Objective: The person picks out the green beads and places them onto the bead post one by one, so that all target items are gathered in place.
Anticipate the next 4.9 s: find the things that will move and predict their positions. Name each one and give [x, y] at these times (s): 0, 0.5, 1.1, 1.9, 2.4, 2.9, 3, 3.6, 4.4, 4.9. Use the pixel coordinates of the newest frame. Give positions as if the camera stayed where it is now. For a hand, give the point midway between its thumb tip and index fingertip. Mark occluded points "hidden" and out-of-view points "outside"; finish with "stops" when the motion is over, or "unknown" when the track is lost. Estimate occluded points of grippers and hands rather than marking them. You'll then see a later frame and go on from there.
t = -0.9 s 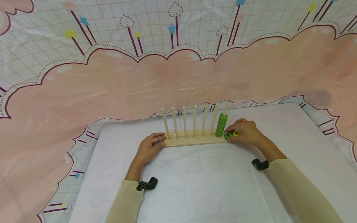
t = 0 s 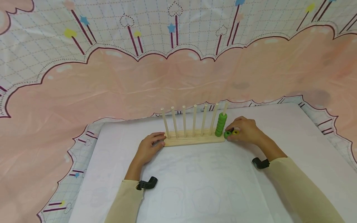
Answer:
green bead: [228, 134] [228, 131] [230, 123] [232, 110] [233, 106] [233, 101] [231, 101] [227, 101] [227, 104] [227, 104]
right hand: [223, 136] [224, 133] [226, 124] [227, 110] [228, 104] [228, 101] [226, 101] [222, 101] stops

